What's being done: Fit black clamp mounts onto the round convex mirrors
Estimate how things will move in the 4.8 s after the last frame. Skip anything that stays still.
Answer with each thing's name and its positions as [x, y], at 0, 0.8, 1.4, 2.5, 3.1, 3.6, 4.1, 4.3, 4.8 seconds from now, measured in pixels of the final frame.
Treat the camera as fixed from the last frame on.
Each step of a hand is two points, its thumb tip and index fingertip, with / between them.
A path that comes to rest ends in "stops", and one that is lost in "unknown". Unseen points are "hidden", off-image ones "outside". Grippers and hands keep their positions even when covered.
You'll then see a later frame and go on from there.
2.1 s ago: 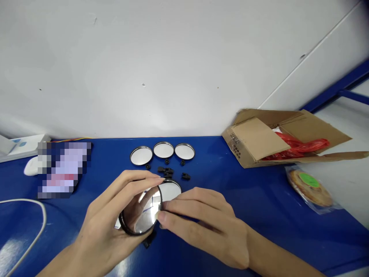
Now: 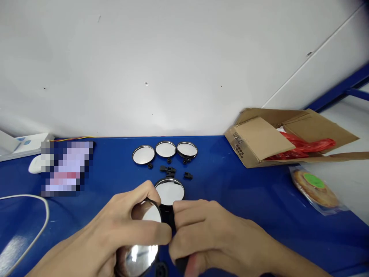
round convex mirror: [140, 239] [132, 192] [180, 156] [186, 147] stops
round convex mirror: hidden [130, 233] [130, 233] [131, 210] [140, 213] [123, 186] [131, 192] [132, 191] [130, 202]
black clamp mount: [182, 264] [190, 171] [186, 177] hidden hidden hidden hidden hidden hidden
black clamp mount: hidden [148, 232] [148, 232] [158, 216] [165, 224] [188, 166] [186, 171] [190, 175] hidden
left hand: [146, 250]/[170, 235] [145, 195]/[148, 166] [151, 205]/[148, 162] [127, 223]/[140, 181] [153, 214]/[164, 203] [135, 190]/[150, 174] [140, 192]/[150, 166] [144, 190]/[148, 166] [159, 219]/[155, 176]
right hand: [164, 274]/[176, 262] [180, 174]/[175, 169] [195, 172]/[187, 166] [179, 191]/[174, 174] [162, 230]/[161, 219] [184, 169]/[180, 162] [177, 166]/[178, 166] [178, 167]/[177, 169] [158, 213]/[143, 213]

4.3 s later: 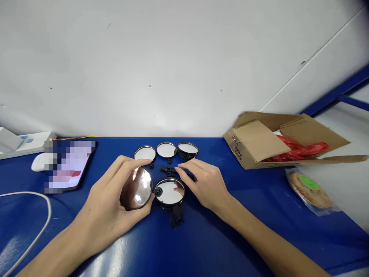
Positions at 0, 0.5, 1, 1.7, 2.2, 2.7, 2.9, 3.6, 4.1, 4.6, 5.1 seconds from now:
round convex mirror: [136, 188] [136, 197] [166, 147] [165, 148] [165, 148] [165, 148] [165, 148] [165, 148] [165, 148] hidden hidden
round convex mirror: [170, 192] [170, 192] [170, 192] [170, 192] [161, 196] [150, 207] [150, 203] [143, 209] [142, 195] [164, 148] [165, 145]
round convex mirror: hidden hidden hidden hidden hidden hidden hidden hidden [157, 216] [157, 216] [153, 207]
left hand: [147, 188]/[151, 165] [161, 215]/[158, 174] [155, 188]/[153, 159] [157, 189]/[159, 179] [163, 199]/[164, 180] [159, 229]/[166, 194] [158, 218]/[165, 189] [140, 227]/[166, 217] [156, 207]/[153, 172] [160, 217]/[150, 167] [151, 227]/[161, 181]
right hand: [179, 167]/[178, 168] [162, 209]/[147, 208] [169, 154]/[168, 153] [173, 185]/[184, 187] [171, 214]/[175, 214] [171, 216]/[171, 215] [170, 212]/[171, 214] [174, 203]/[179, 216] [173, 199]/[159, 189] [177, 156]/[171, 156] [168, 155]/[168, 156]

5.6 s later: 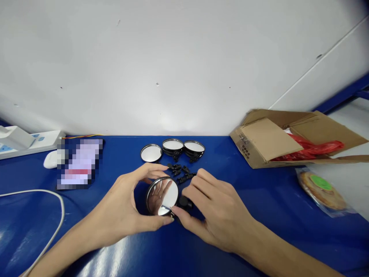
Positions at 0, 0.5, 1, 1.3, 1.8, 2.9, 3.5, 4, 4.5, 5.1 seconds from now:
round convex mirror: [162, 197] [153, 216] [149, 192] [149, 188] [150, 186] [150, 151] stops
round convex mirror: hidden hidden [165, 211] [165, 211] [165, 211] [162, 209] [160, 206] [153, 214] [150, 188] [148, 186]
black clamp mount: [184, 202] [173, 227] [186, 180] [184, 174] hidden hidden hidden hidden hidden hidden
black clamp mount: hidden hidden [181, 217] [181, 217] [181, 217] [181, 217] [181, 216] [180, 233] [189, 187] hidden
left hand: [167, 215]/[168, 170] [155, 229]/[167, 226] [159, 198]/[166, 175] [160, 190]/[166, 166] [161, 192]/[160, 163] [166, 231]/[178, 193] [168, 221]/[179, 188] [155, 228]/[169, 230] [151, 196]/[165, 171] [153, 194]/[157, 165]
right hand: [174, 201]/[186, 203] [165, 238]/[174, 243] [181, 183]/[178, 180] [182, 176]/[177, 170] [166, 200]/[165, 196] [158, 161]/[164, 165] [167, 221]/[183, 215] [170, 246]/[177, 249] [186, 190]/[181, 188] [162, 196]/[167, 196]

